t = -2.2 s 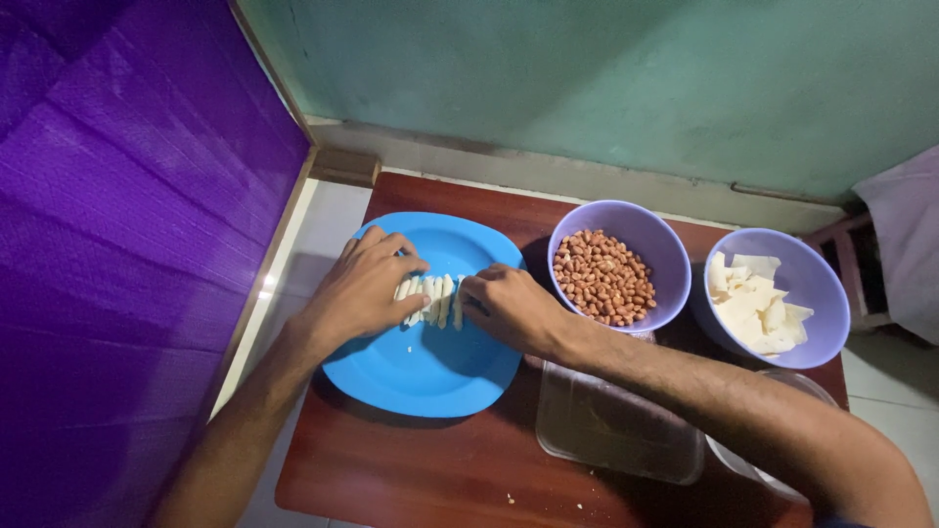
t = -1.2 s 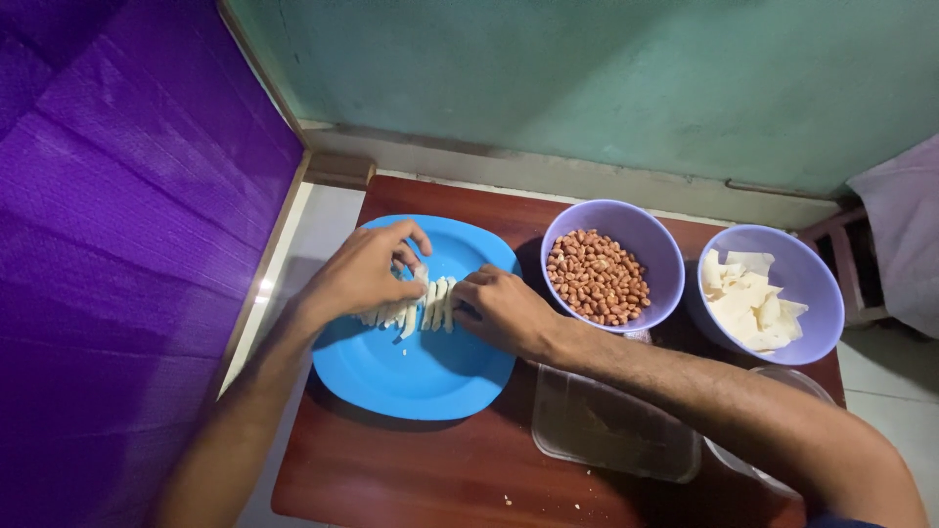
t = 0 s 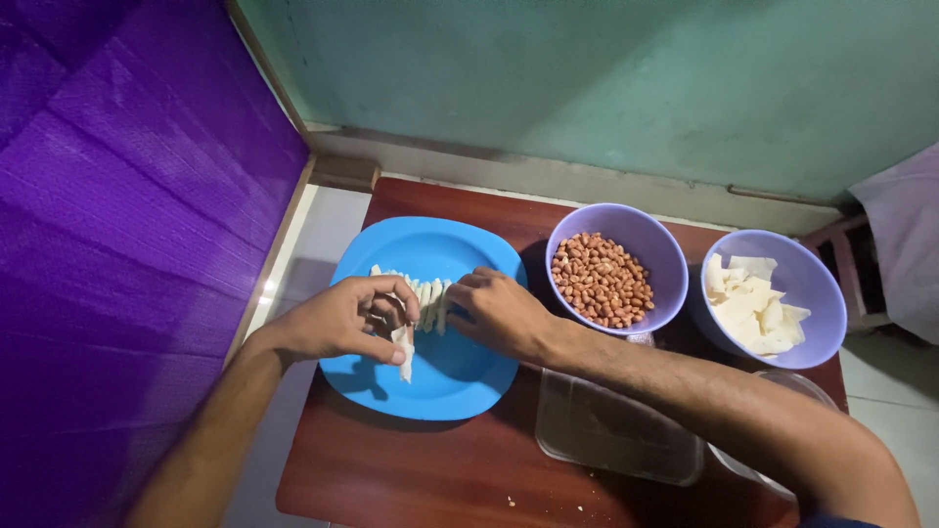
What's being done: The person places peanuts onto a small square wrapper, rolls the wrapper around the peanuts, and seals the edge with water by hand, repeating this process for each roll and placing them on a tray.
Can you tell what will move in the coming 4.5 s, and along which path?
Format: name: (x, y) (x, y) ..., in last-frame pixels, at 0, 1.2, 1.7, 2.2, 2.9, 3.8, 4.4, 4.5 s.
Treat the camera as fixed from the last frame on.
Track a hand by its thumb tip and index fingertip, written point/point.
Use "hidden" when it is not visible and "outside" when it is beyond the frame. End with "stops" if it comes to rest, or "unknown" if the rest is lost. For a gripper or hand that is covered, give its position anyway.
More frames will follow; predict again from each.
rolled white wrapper: (405, 349) (651, 414) (653, 403) (641, 404) (648, 419) (642, 416) (626, 432) (624, 427)
rolled white wrapper: (442, 309) (476, 311) stops
left hand: (409, 362)/(419, 321) (652, 426)/(663, 403) (647, 396)/(649, 385) (632, 395)/(634, 379) (648, 404)/(653, 383) (642, 403)/(645, 377) (624, 423)/(625, 407) (619, 423)/(623, 398)
right hand: (450, 318)/(449, 305) (656, 408)/(644, 394) (658, 393)/(643, 387) (654, 407)/(642, 390) (656, 402)/(634, 397) (643, 398)/(628, 388) (624, 419)/(616, 412) (625, 427)/(611, 381)

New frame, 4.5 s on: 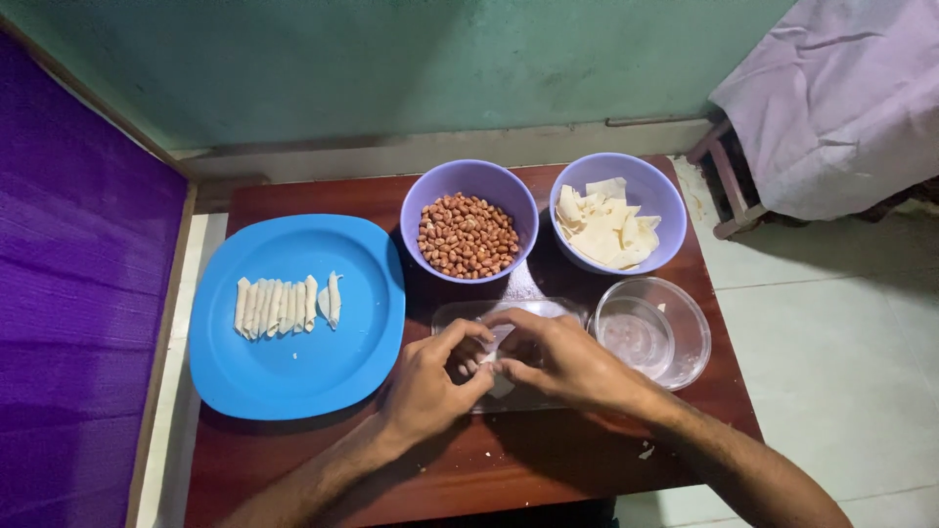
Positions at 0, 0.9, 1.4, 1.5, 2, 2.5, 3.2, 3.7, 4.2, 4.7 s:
rolled white wrapper: (496, 370) (495, 359) (497, 356) (497, 356) (495, 350) (496, 350) (494, 348) stops
left hand: (493, 367)/(491, 342) (466, 377)/(471, 364) (479, 382)/(477, 375) (480, 382)/(478, 377) (486, 374)/(494, 369) (484, 376)/(492, 369) (489, 374)/(483, 369) (488, 368)/(481, 365) (490, 360)/(479, 362) (491, 359)/(479, 360)
right hand: (496, 370)/(477, 330) (504, 330)/(476, 296) (518, 357)/(511, 349) (519, 355)/(510, 345) (501, 383)/(492, 367) (504, 385)/(491, 366) (507, 375)/(496, 360) (508, 385)/(499, 362) (503, 400)/(500, 351) (505, 410)/(497, 353)

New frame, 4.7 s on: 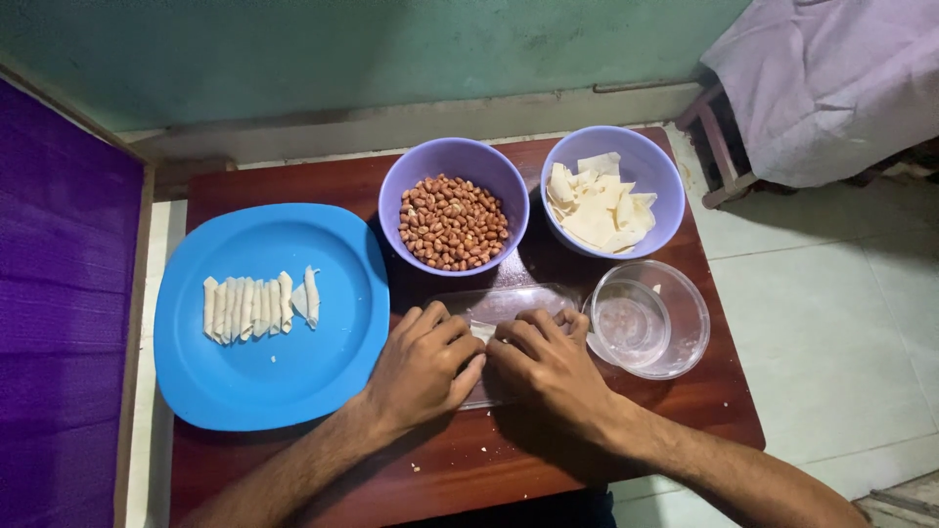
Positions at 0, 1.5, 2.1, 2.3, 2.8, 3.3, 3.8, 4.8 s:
rolled white wrapper: (483, 333) (475, 330) (474, 329) (474, 329) (474, 330) (472, 335) (468, 331) (448, 321)
left hand: (484, 353)/(470, 354) (478, 349)/(471, 350) (477, 347)/(467, 344) (474, 346)/(467, 343) (475, 341)/(468, 338) (468, 342)/(454, 344) (465, 338)/(452, 337) (462, 338)/(469, 317)
right hand: (499, 403)/(489, 345) (490, 351)/(481, 341) (492, 344)/(485, 334) (487, 344)/(481, 335) (492, 345)/(489, 341) (489, 343)/(487, 339) (482, 338)/(479, 333) (472, 332)/(471, 341)

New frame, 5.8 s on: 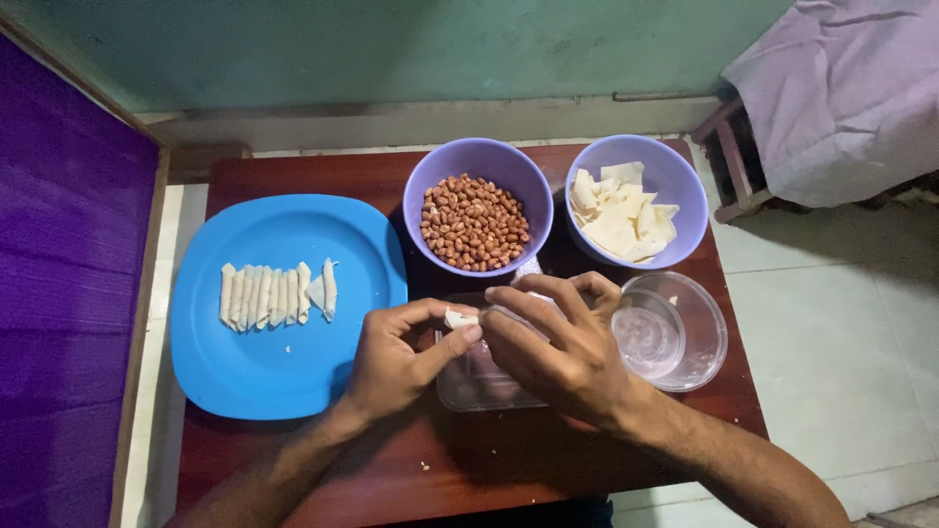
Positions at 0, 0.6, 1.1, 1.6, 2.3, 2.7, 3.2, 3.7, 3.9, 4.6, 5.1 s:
rolled white wrapper: (462, 320) (433, 339) (431, 351) (388, 373) (343, 305) (361, 293) (305, 309) (305, 301) stops
rolled white wrapper: (329, 289) (329, 289) (329, 289) (329, 289) (329, 289) (314, 277) (200, 275) (228, 292) (234, 292) (245, 293) (248, 296)
left hand: (484, 328)/(482, 312) (460, 346)/(461, 325) (427, 339)/(456, 334) (383, 371)/(382, 368) (333, 293)/(302, 290) (321, 282)/(297, 284) (201, 285)/(187, 284) (223, 301)/(214, 299) (230, 301)/(221, 300) (240, 303)/(229, 306) (249, 305)/(235, 308)
right hand: (492, 326)/(485, 322) (459, 339)/(454, 336) (453, 343)/(453, 342) (411, 380)/(399, 361) (357, 296)/(374, 300) (375, 286)/(391, 286) (305, 283)/(330, 291) (297, 283)/(326, 287) (295, 285)/(326, 286) (301, 278)/(326, 290) (307, 284)/(325, 292)

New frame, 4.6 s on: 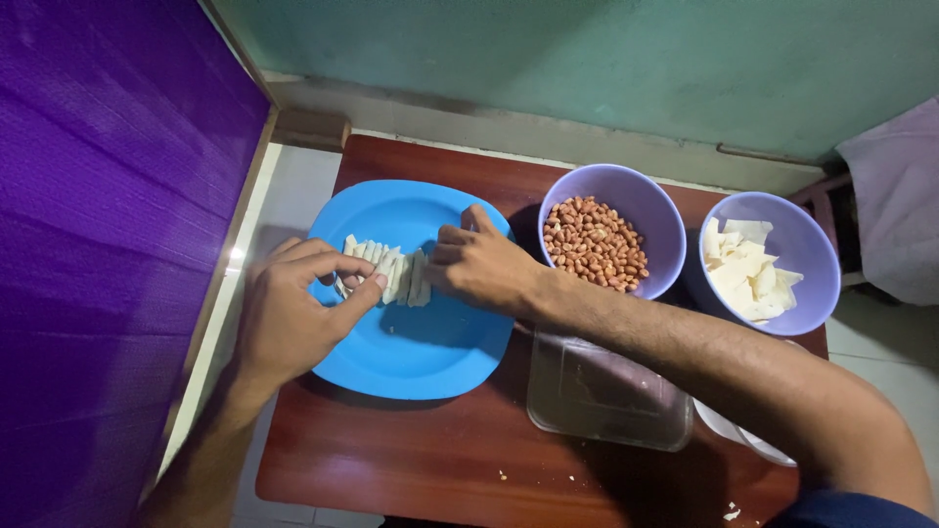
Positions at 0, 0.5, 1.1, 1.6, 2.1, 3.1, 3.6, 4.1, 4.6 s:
rolled white wrapper: (386, 268) (388, 272) (396, 273) (401, 273) (480, 287) (584, 300) (585, 305) (570, 300) (514, 302)
left hand: (381, 277)/(370, 277) (388, 281)/(375, 281) (393, 282)/(380, 279) (398, 285)/(386, 283) (477, 290)/(480, 296) (593, 330)/(582, 306) (578, 326)/(570, 299) (565, 318)/(554, 291) (511, 318)/(493, 288)
right hand: (426, 264)/(445, 281) (428, 271)/(442, 282) (433, 262)/(440, 273) (440, 269)/(441, 275) (484, 314)/(470, 274) (604, 320)/(601, 301) (597, 329)/(603, 289) (588, 321)/(587, 303) (526, 321)/(527, 304)

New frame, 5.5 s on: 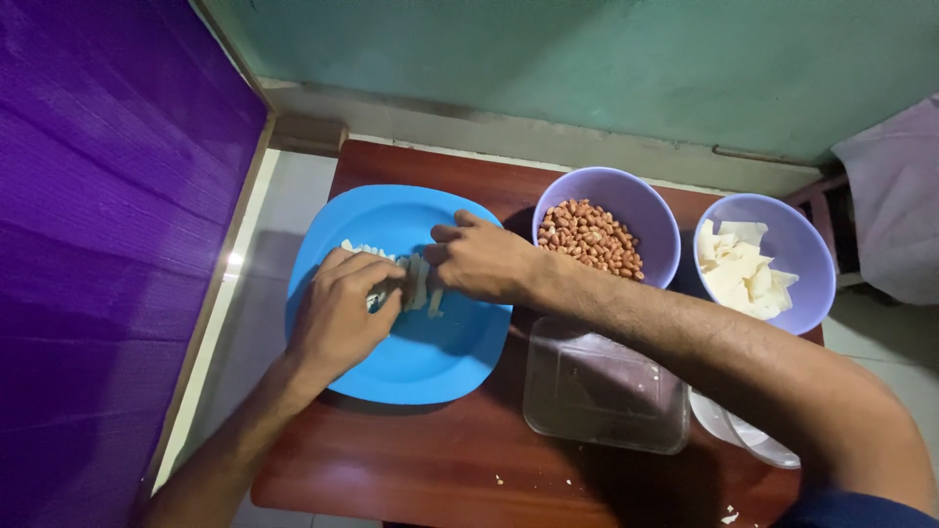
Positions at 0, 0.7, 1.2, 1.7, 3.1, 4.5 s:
left hand: (396, 291)/(404, 279) (407, 298)/(407, 287) (407, 300)/(411, 283) (411, 298)/(416, 277) (416, 285)/(416, 280) (417, 287)/(421, 279)
right hand: (441, 273)/(456, 283) (434, 279)/(443, 285) (441, 295)/(444, 287) (433, 294)/(437, 285) (442, 289)/(447, 288) (444, 290)/(443, 287)

